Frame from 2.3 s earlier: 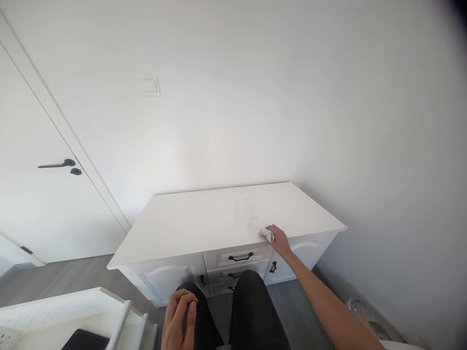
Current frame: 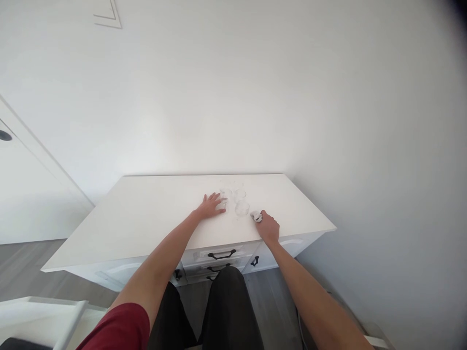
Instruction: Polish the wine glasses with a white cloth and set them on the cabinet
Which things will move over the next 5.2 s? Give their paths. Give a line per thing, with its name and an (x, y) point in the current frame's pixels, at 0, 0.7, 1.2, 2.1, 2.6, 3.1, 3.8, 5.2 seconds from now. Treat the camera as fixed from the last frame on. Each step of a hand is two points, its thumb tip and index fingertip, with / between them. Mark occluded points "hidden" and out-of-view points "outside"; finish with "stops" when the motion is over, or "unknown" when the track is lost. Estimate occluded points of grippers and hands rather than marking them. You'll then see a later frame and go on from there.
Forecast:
white cloth: (256, 216) (257, 217) (256, 215) (257, 216) (258, 215) (255, 214) (256, 217) (236, 219)
clear wine glass: (242, 209) (242, 209) (242, 209) (242, 209) (245, 208) (229, 210) (157, 212) (177, 247)
pair of clear wine glasses: (225, 197) (164, 196) (145, 193) (115, 211) stops
clear wine glass: (239, 193) (239, 193) (239, 193) (239, 193) (245, 191) (221, 193) (138, 208) (131, 211)
left hand: (222, 211)/(224, 200) (174, 209)/(168, 200) (160, 198)/(146, 196) (234, 228)/(241, 218) (242, 221)/(249, 215) (227, 223)/(230, 217) (157, 226)/(157, 220) (188, 247)/(187, 251)
right hand: (258, 217)/(260, 220) (258, 218)/(260, 220) (259, 217)/(260, 219) (260, 218)/(261, 219) (260, 218)/(261, 218) (259, 218)/(260, 219) (257, 219)/(259, 222) (234, 221)/(237, 225)

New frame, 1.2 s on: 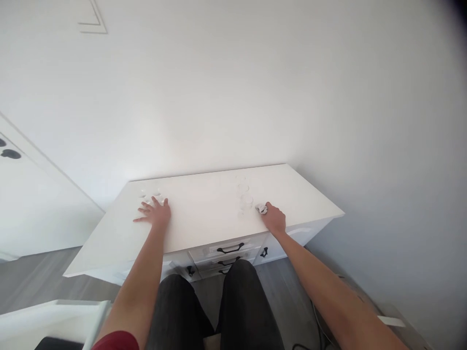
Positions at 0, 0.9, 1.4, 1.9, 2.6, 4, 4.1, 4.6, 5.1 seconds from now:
white cloth: (262, 208) (263, 208) (263, 207) (261, 207) (261, 210) (241, 213) (225, 235) (204, 271) (216, 266)
clear wine glass: (247, 206) (247, 206) (250, 202) (234, 205) (165, 213) (187, 245) (192, 254) (169, 270) (190, 263)
pair of clear wine glasses: (151, 195) (125, 215) stops
clear wine glass: (244, 191) (244, 191) (248, 185) (225, 189) (145, 211) (139, 214) stops
left hand: (166, 199)/(152, 199) (240, 222)/(247, 212) (248, 215)/(255, 208) (233, 218)/(235, 212) (165, 226)/(165, 221) (196, 244)/(196, 248) (203, 256)/(203, 258) (182, 269)/(175, 279) (200, 263)/(194, 273)
right hand: (264, 210)/(266, 211) (266, 210)/(267, 211) (266, 211)/(267, 210) (265, 210)/(266, 211) (262, 212)/(265, 214) (239, 215)/(243, 219) (222, 226)/(222, 231) (207, 272)/(207, 251) (214, 265)/(215, 252)

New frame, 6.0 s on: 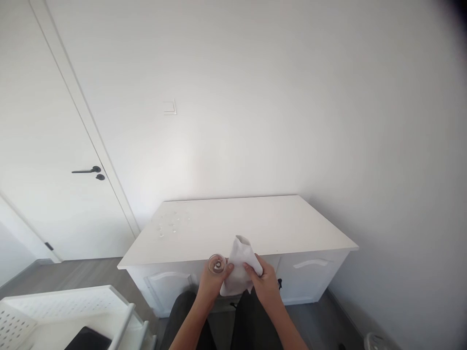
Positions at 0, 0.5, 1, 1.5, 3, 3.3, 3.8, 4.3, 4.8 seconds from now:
white cloth: (239, 266) (238, 271) (214, 262) (241, 270) (234, 282) (240, 279) (240, 286) (234, 282) (248, 270)
clear wine glass: (217, 264) (212, 268) (204, 263) (229, 271) (222, 283) (229, 283) (227, 286) (223, 285) (235, 280)
left hand: (232, 262)/(227, 268) (214, 268)/(210, 264) (210, 266)/(209, 254) (226, 269)/(230, 266) (206, 264)/(205, 278) (216, 274)/(216, 280) (212, 264)/(211, 280) (210, 273)/(210, 284) (226, 280)/(218, 299)
right hand: (243, 262)/(241, 262) (245, 255)/(243, 258) (223, 268)/(226, 246) (239, 273)/(241, 257) (244, 279)/(237, 266) (246, 273)/(239, 265) (245, 295)/(238, 276) (234, 290)/(229, 273) (244, 268)/(247, 256)

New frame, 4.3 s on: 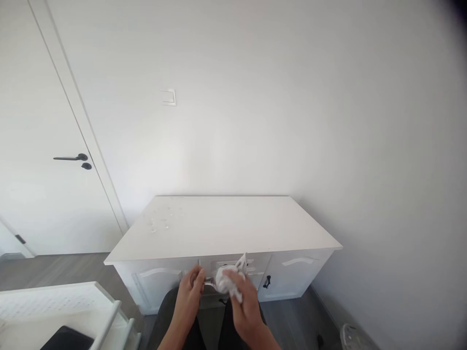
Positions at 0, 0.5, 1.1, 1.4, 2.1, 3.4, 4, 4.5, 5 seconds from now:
white cloth: (231, 278) (244, 267) (276, 252) (235, 262) (233, 266) (228, 266) (228, 265) (227, 277) (211, 312)
clear wine glass: (220, 281) (231, 276) (233, 269) (227, 263) (229, 265) (226, 269) (226, 269) (234, 263) (213, 281)
left hand: (206, 270)/(206, 280) (223, 277)/(214, 295) (225, 281)/(219, 300) (224, 279)/(222, 298) (228, 290)/(221, 308) (224, 285)/(221, 308) (226, 285)/(221, 308) (225, 295)/(225, 287) (225, 277)/(221, 271)
right hand: (231, 286)/(226, 270) (241, 265)/(243, 253) (277, 250)/(278, 243) (245, 265)/(242, 257) (229, 268)/(233, 259) (234, 259)/(228, 258) (229, 263)/(227, 263) (219, 272)/(226, 263) (199, 303)/(196, 290)

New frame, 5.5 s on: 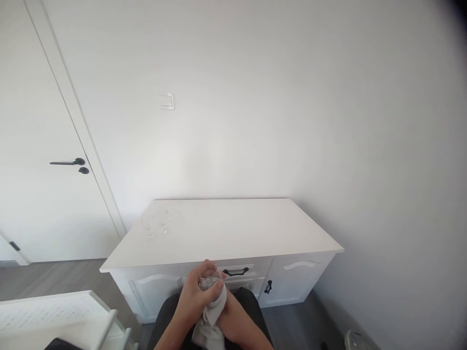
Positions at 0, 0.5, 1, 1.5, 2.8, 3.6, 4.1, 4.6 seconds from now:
white cloth: (210, 316) (218, 319) (231, 284) (236, 296) (227, 307) (244, 322) (255, 332) (241, 308)
clear wine glass: (211, 285) (211, 288) (202, 285) (212, 286) (205, 304) (220, 324) (229, 327) (238, 313)
left hand: (223, 283)/(220, 274) (222, 286)/(221, 280) (203, 277)/(198, 271) (215, 270)/(216, 274) (202, 295)/(206, 293) (222, 310)/(228, 312) (226, 311)/(232, 309) (253, 316)/(259, 295)
right hand: (205, 303)/(198, 292) (203, 324)/(203, 323) (230, 279)/(225, 267) (230, 288)/(234, 283) (227, 285)/(221, 295) unknown

